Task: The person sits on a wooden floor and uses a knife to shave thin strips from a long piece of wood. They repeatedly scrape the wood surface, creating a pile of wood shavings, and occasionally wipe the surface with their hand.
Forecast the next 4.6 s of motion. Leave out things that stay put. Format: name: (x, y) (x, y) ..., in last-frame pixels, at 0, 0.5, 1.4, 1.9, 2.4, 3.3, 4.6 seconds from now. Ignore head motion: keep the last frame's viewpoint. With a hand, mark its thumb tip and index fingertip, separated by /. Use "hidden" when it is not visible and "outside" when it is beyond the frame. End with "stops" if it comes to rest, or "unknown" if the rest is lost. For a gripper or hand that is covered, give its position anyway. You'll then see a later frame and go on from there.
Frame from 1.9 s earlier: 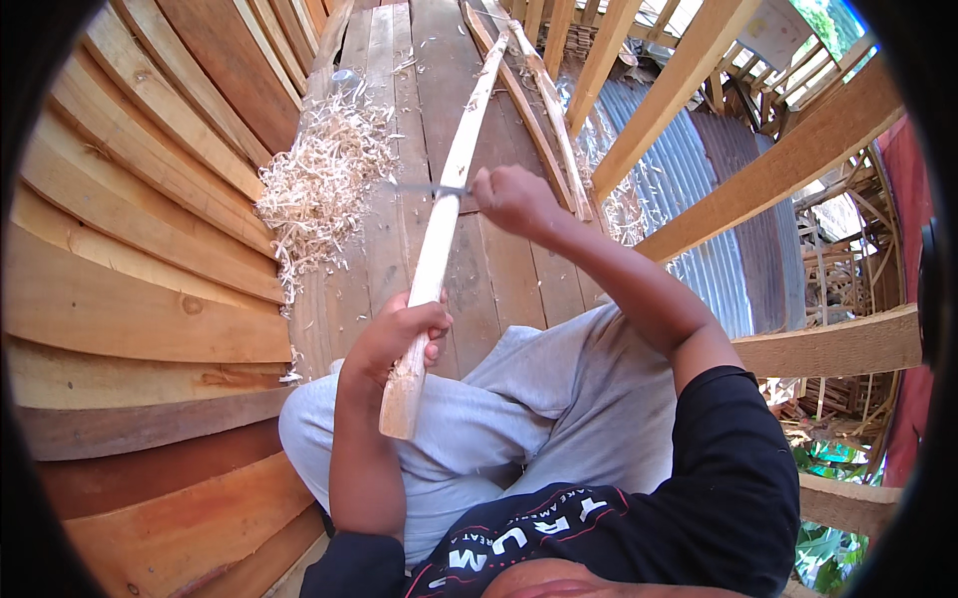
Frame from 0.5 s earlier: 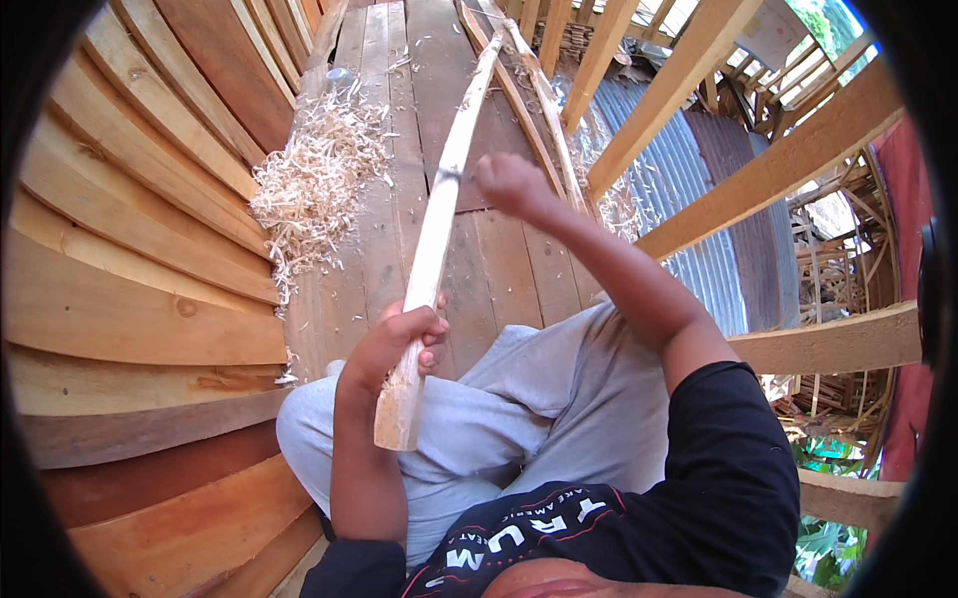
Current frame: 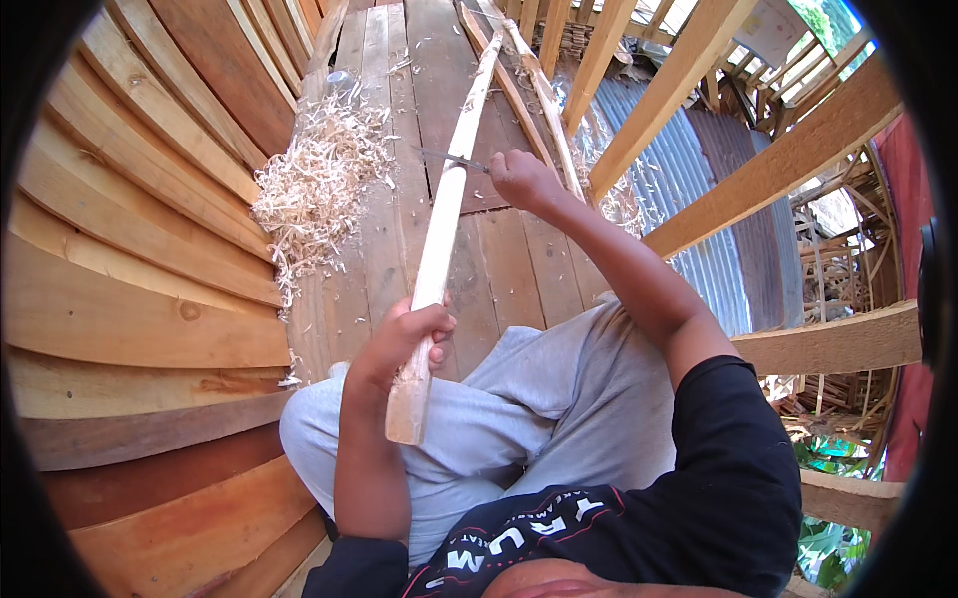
long pale wooden stick: (443, 220) (428, 232) (440, 228) (449, 231) (464, 241) (467, 243) (481, 236)
knife: (465, 163) (435, 197) (484, 142) (452, 190) (473, 194) (474, 190) (484, 210)
left hand: (449, 326)/(448, 308) (447, 331)/(444, 317) (451, 327)/(447, 321) (459, 315)/(445, 308) (267, 481)/(268, 469) (364, 538)/(327, 521) (314, 544)/(306, 537)
right hand: (492, 158)/(501, 178) (479, 167)/(490, 178) (517, 159)/(521, 163) (437, 227)/(463, 245) (455, 225)/(479, 240) (462, 222)/(488, 232) (469, 211)/(494, 228)

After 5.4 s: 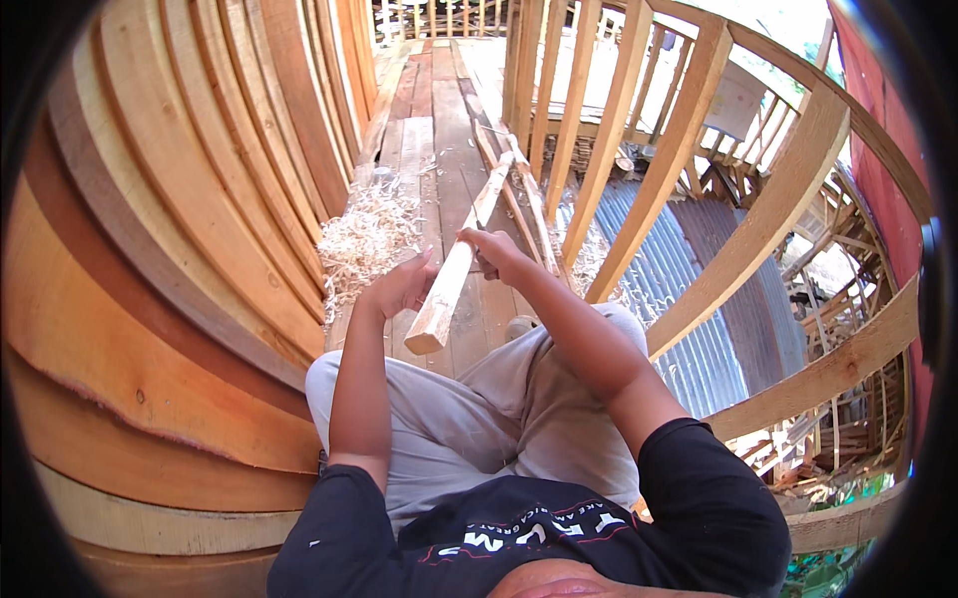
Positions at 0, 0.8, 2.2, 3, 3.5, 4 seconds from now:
long pale wooden stick: (463, 250) (461, 239) (461, 251) (473, 242) (514, 233) (476, 234)
knife: hidden (476, 236) (466, 280) (491, 230) (527, 215) (481, 229)
left hand: (428, 249)/(456, 282) (440, 274)/(470, 273) (435, 284)/(460, 302) (444, 283)/(468, 299) (502, 261)/(516, 276) (459, 260)/(469, 270)
right hand: (462, 234)/(471, 250) (489, 253)/(495, 263) (483, 262)/(494, 277) (514, 239)/(518, 262) (528, 227)/(523, 254) (498, 230)/(497, 258)

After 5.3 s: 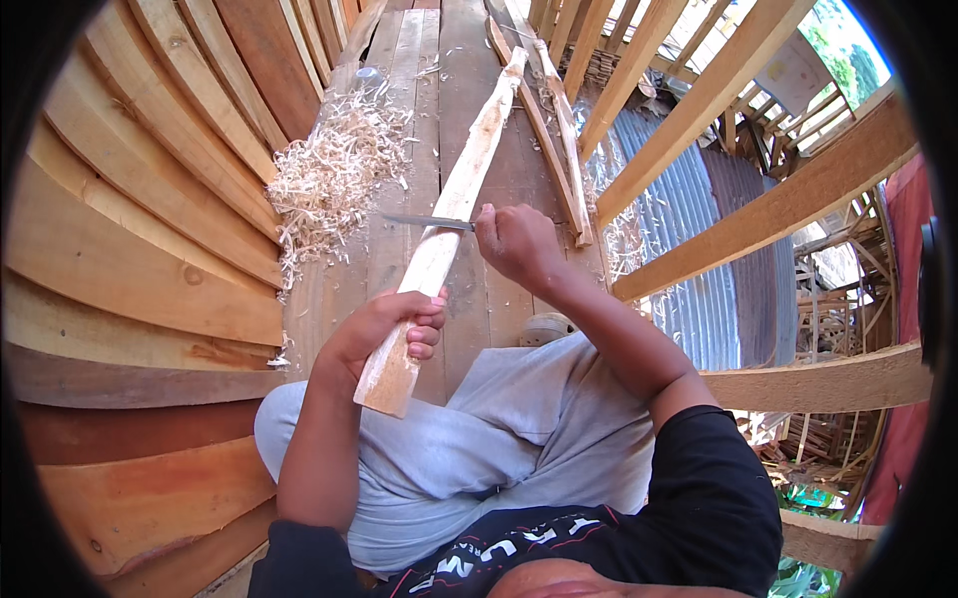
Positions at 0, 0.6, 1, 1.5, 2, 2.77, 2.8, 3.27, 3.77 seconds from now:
long pale wooden stick: (452, 214) (454, 219) (440, 220) (439, 221) (439, 224) (445, 228) stops
knife: (446, 223) (456, 224) (446, 229) (455, 212) (457, 208) (468, 221) (474, 216) (469, 196) (505, 199)
left hand: (438, 312)/(442, 306) (444, 312)/(449, 306) (427, 307)/(437, 300) (426, 310)/(434, 302) (430, 312)/(437, 304) (428, 322)/(438, 311) (428, 323)/(439, 311) (441, 337)/(447, 326) (436, 332)/(446, 324)
right hand: (485, 209)/(500, 241) (495, 197)/(510, 229) (479, 219)/(495, 246) (494, 196)/(506, 226) (490, 200)/(498, 226) (500, 184)/(506, 209) (500, 184)/(507, 209) (510, 171)/(520, 199) (536, 173)/(533, 212)

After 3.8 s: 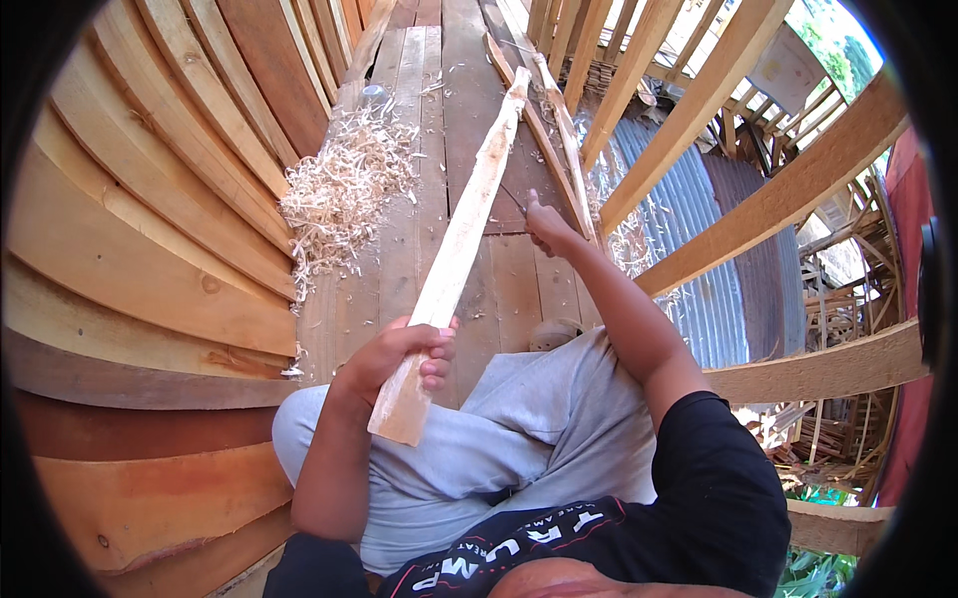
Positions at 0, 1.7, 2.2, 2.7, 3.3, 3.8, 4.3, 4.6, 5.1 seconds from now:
long pale wooden stick: (461, 239) (496, 230) (496, 234) (487, 242) (508, 236) (460, 230) (449, 235) (448, 239) (462, 225)
knife: (518, 206) hidden hidden hidden hidden (532, 178) (464, 226) (474, 211) (481, 213)
right hand: (548, 180)/(546, 219) (494, 213)/(494, 247) (494, 215)/(493, 247) (488, 218)/(491, 249) (508, 206)/(506, 237) (535, 196)/(530, 217) (495, 247)/(498, 239) stops

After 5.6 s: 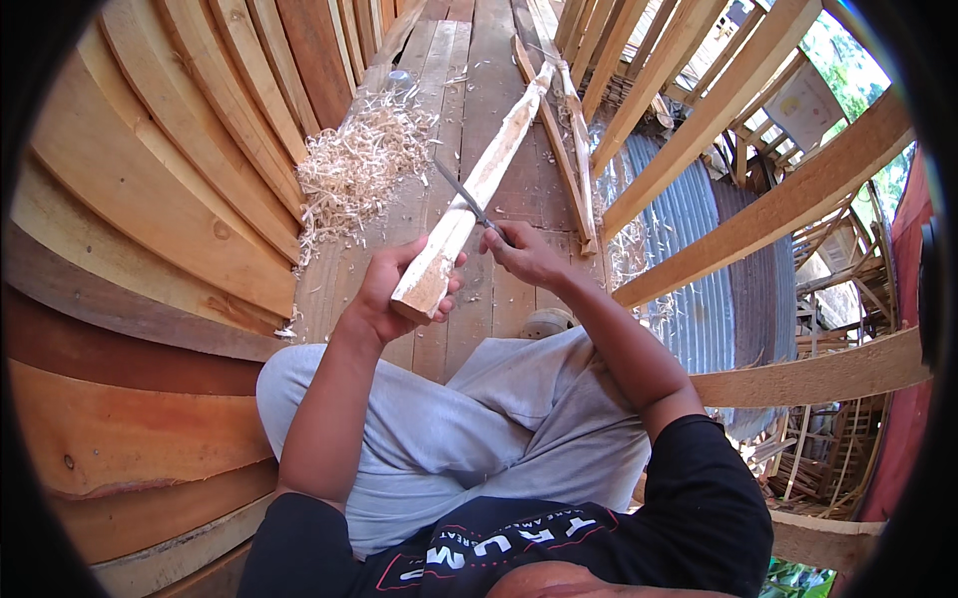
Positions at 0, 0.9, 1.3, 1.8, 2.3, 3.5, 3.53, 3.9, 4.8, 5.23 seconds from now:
long pale wooden stick: (473, 197) (469, 203) (469, 205) (472, 204) (468, 195) (472, 199) (466, 200) (466, 201) (483, 199) (453, 195)
knife: (472, 203) (454, 253) (449, 253) (447, 259) (450, 240) (480, 192) (474, 195) (455, 235) (515, 166) (447, 234)
left hand: (423, 235)/(465, 251) (444, 284)/(440, 292) (457, 292)/(441, 298) (443, 306)/(439, 293) (444, 290)/(441, 284) (445, 297)/(442, 293) (443, 297)/(440, 294) (439, 304)/(432, 297) (443, 311)/(433, 303) (419, 294)/(412, 289)
right hand: (485, 232)/(488, 254) (485, 230)/(500, 258) (478, 230)/(496, 260) (480, 237)/(494, 260) (488, 218)/(500, 239) (502, 194)/(512, 222) (500, 197)/(509, 225) (496, 204)/(508, 229) (529, 181)/(535, 207) (479, 225)/(492, 250)

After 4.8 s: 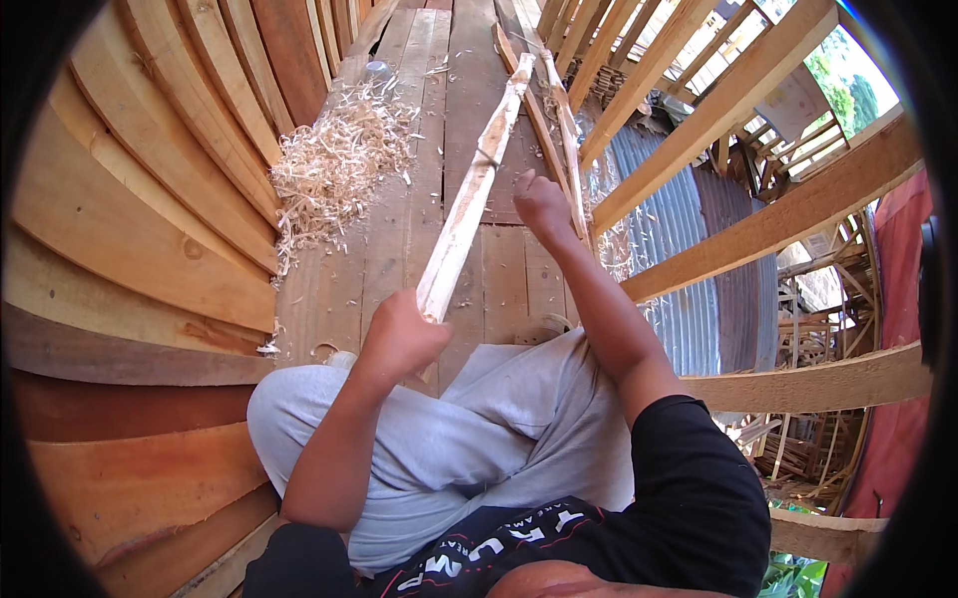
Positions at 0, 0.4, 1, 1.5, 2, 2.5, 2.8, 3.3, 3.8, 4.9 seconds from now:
long pale wooden stick: (469, 205) (437, 201) (435, 194) (460, 196) (443, 201) (463, 205) (463, 204) (464, 200) (473, 198) (442, 183)
knife: (497, 164) (429, 240) (434, 218) (466, 197) (428, 241) (480, 191) (483, 186) (495, 178) (515, 172) (511, 186)
left hand: (433, 327)/(420, 318) (406, 311)/(398, 304) (410, 286)/(400, 283) (431, 306)/(416, 294) (419, 308)/(407, 296) (430, 315)/(417, 306) (433, 308)/(419, 296) (443, 320)/(428, 308) (448, 325)/(432, 313) (425, 277)/(442, 273)
right hand: (513, 181)/(518, 207) (463, 229)/(477, 255) (469, 218)/(483, 242) (487, 195)/(498, 218) (482, 198)/(489, 224) (503, 190)/(511, 215) (504, 185)/(512, 210) (511, 181)/(522, 203) (518, 176)/(525, 201) (522, 175)/(521, 214)

